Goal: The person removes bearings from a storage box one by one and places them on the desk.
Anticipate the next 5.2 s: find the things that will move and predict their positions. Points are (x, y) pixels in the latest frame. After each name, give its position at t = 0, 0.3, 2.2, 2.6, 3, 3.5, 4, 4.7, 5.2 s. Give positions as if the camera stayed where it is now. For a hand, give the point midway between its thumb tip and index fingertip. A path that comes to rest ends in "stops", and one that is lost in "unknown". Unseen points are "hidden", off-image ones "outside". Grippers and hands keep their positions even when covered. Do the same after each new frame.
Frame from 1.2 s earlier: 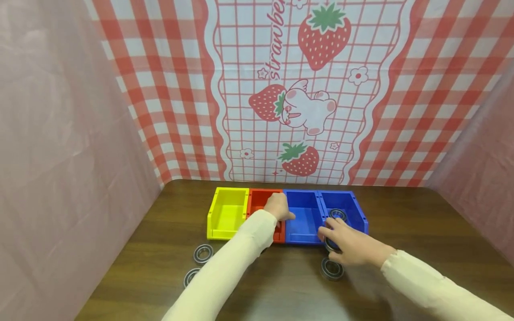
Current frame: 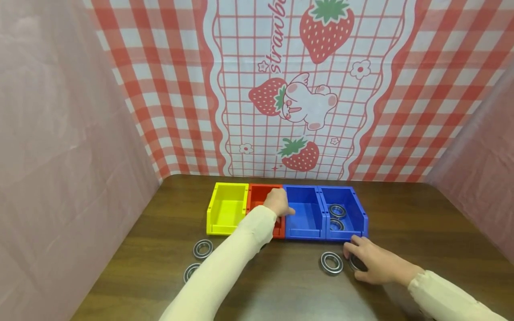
steel ball bearing: (336, 225) (336, 225) (337, 224) (336, 223) (334, 215) (335, 213) (337, 218) (345, 243) (340, 264)
right hand: (355, 264) (351, 259) (338, 222) (338, 222) (338, 222) (337, 217) (336, 219) (342, 245) (336, 262)

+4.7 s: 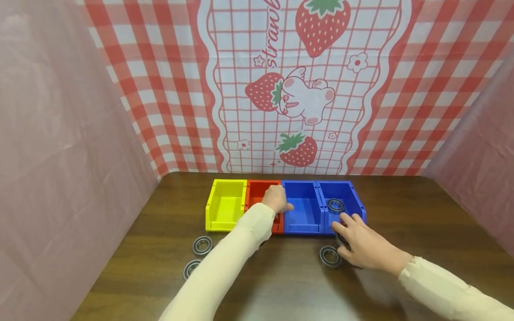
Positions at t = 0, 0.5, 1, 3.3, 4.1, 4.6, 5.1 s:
steel ball bearing: (343, 237) (339, 258) (339, 283) stops
right hand: (340, 239) (334, 256) (333, 278) unknown

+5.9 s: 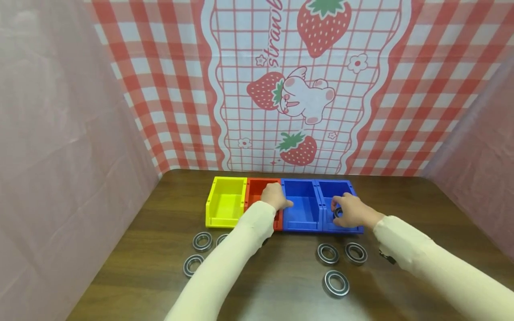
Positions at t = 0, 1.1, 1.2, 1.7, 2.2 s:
steel ball bearing: (339, 211) (360, 269) (361, 272) (362, 279) hidden
right hand: (338, 217) (359, 270) (360, 274) (360, 281) unknown

